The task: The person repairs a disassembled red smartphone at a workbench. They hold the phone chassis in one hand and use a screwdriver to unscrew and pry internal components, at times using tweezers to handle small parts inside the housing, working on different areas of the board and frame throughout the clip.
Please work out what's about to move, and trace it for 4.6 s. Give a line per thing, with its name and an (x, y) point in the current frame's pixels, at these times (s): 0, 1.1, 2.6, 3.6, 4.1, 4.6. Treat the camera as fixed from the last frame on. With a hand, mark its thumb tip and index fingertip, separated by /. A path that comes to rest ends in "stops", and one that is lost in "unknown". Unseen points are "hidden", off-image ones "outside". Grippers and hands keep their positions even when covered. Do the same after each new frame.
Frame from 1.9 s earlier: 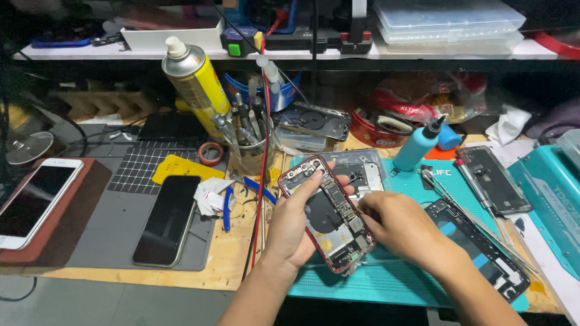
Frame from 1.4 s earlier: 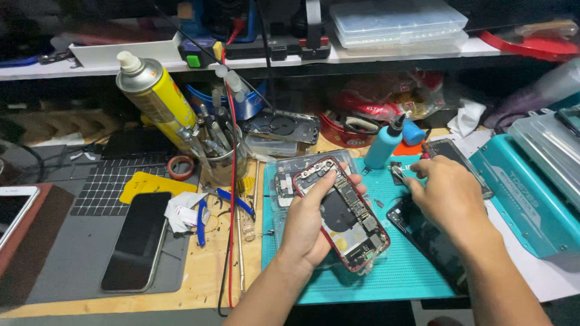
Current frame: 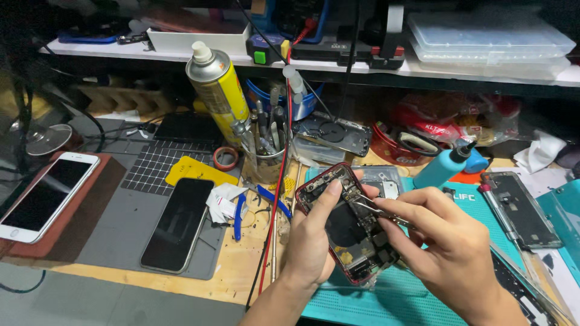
red smartphone chassis: (346, 224) (343, 222) (342, 224) (349, 227) (356, 241) (353, 238)
curved metal tweezers: (388, 215) (384, 218) (385, 219) (419, 217) (377, 209) (377, 195)
small metal phone component with flex cable: (320, 182) (315, 180) (308, 181) (318, 180) (335, 190) (336, 189)
left hand: (334, 184)/(358, 173) (331, 183)/(349, 169) (329, 184)/(342, 167) (338, 192)/(349, 166) (355, 229)/(363, 211) (362, 228)/(355, 169)
right hand: (384, 225)/(379, 197) (388, 227)/(384, 203) (388, 229)/(382, 208) (402, 220)/(405, 193) (358, 214)/(363, 197) (354, 200)/(359, 192)

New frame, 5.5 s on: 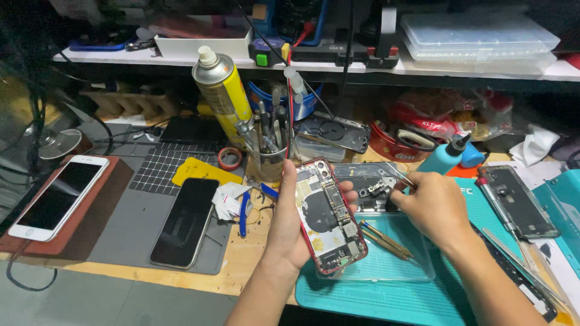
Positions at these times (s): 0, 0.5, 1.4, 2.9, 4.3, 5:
red smartphone chassis: (326, 216) (347, 217) (357, 217) (354, 217) (351, 221) (351, 221)
curved metal tweezers: (402, 179) (403, 199) (385, 205) (390, 205) stops
left hand: (283, 162)/(332, 171) (292, 172)/(362, 173) (308, 190)/(368, 174) (302, 190)/(369, 172) (297, 192)/(368, 175) (296, 196)/(366, 177)
right hand: (394, 195)/(399, 190) (402, 207)/(402, 189) (391, 215)/(392, 200) (393, 213)/(399, 201) (397, 217)/(392, 201) (393, 212)/(402, 199)

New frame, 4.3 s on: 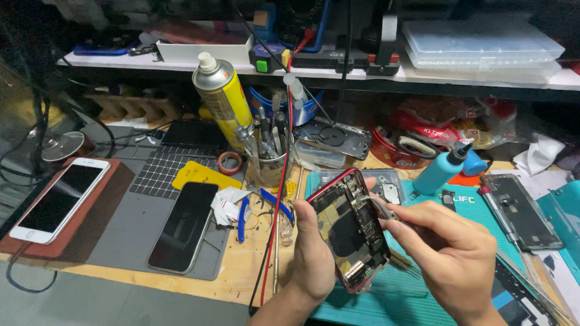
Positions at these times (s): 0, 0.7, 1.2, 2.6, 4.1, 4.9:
red smartphone chassis: (349, 229) (349, 230) (349, 229) (343, 228) (330, 243) (326, 249)
curved metal tweezers: (391, 215) (391, 216) (391, 216) (401, 224) (386, 223) (381, 227)
left hand: (294, 200)/(368, 182) (293, 204)/(365, 185) (296, 204)/(367, 183) (356, 212)/(361, 202) (282, 171)/(364, 187) (287, 167)/(367, 194)
right hand: (396, 226)/(391, 210) (392, 222)/(401, 208) (393, 222)/(403, 208) (394, 229)/(401, 212) (386, 231)/(388, 214) (386, 234)/(388, 218)

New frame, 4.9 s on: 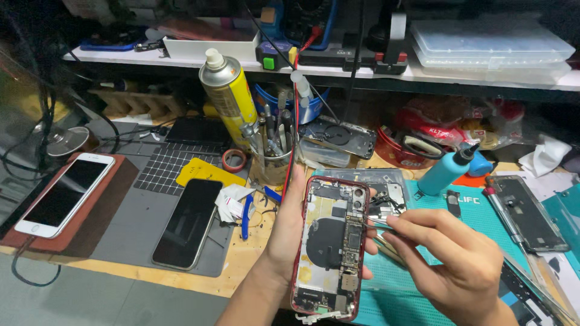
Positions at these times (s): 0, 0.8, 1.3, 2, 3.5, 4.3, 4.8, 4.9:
red smartphone chassis: (331, 247) (331, 248) (330, 248) (350, 246) (343, 243) (330, 238) stops
left hand: (293, 165)/(373, 193) (296, 168)/(373, 197) (297, 168)/(373, 196) (347, 225)/(348, 181) (345, 204)/(361, 198) (348, 200)/(373, 206) stops
right hand: (391, 233)/(393, 218) (394, 234)/(393, 219) (395, 235)/(394, 220) (379, 236)/(384, 217) (392, 230)/(394, 212) (412, 245)/(401, 222) (400, 229)/(402, 213) (400, 229)/(402, 212)

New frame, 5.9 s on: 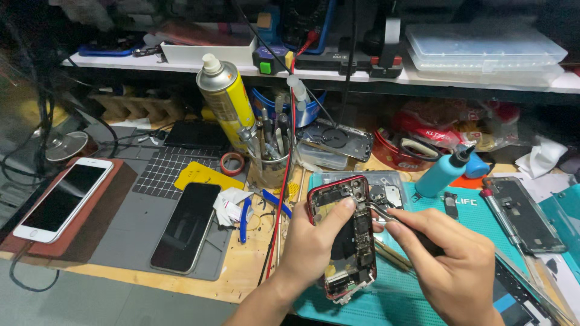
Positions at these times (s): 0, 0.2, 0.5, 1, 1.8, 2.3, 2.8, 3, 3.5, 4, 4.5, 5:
red smartphone chassis: (344, 237) (344, 237) (344, 238) (345, 236) (345, 236) (345, 236) (344, 236) (344, 237) (342, 238) (342, 233) (336, 220) (347, 221)
curved metal tweezers: (402, 227) (402, 227) (401, 227) (396, 223) (404, 227) (403, 224) (399, 222) (400, 223) (395, 222) (404, 222) (404, 224) (411, 213)
left hand: (349, 202)/(362, 201) (349, 204)/(364, 205) (351, 202)/(368, 204) (353, 204)/(371, 207) (355, 210)/(367, 202) (352, 199)/(369, 200) (349, 200)/(366, 201) (351, 199)/(368, 202) (338, 199)/(368, 209) (294, 175)/(353, 178) (272, 173)/(335, 160) (356, 218)/(352, 187)
right hand: (395, 227)/(394, 211) (394, 228)/(392, 213) (394, 227)/(390, 216) (398, 227)/(391, 221) (398, 229)/(395, 218) (398, 224)/(396, 212) (397, 225)/(395, 214) (398, 225)/(393, 218) (397, 226)/(392, 221) (400, 226)/(399, 216) (390, 234)/(377, 228) (387, 225)/(390, 212)

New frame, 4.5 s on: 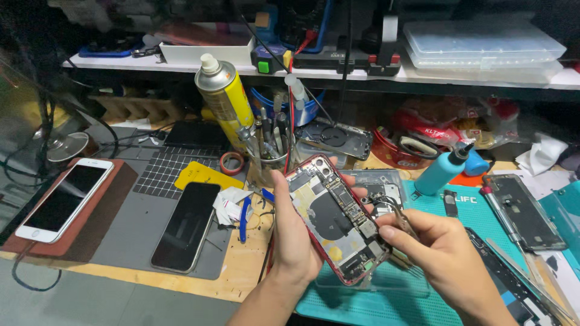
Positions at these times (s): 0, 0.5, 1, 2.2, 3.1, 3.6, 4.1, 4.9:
red smartphone chassis: (335, 218) (347, 219) (346, 221) (332, 209) (325, 214) (325, 217) (326, 220) (322, 222)
curved metal tweezers: (403, 222) (411, 211) (417, 205) (390, 191) (378, 205) (377, 206) (376, 207) (375, 210)
left hand: (271, 172)/(334, 158) (355, 216)/(352, 186) (349, 213)/(347, 188) (355, 221)/(356, 181) (349, 215)/(333, 169) (347, 218)/(329, 171) (350, 219)/(330, 173) (349, 222)/(326, 174)
right hand: (389, 232)/(377, 227) (387, 223)/(390, 210) (392, 218)/(388, 202) (389, 198)/(383, 174) (382, 212)/(381, 202) (380, 213)/(381, 204) (380, 213)/(382, 203) (374, 216)/(380, 204)

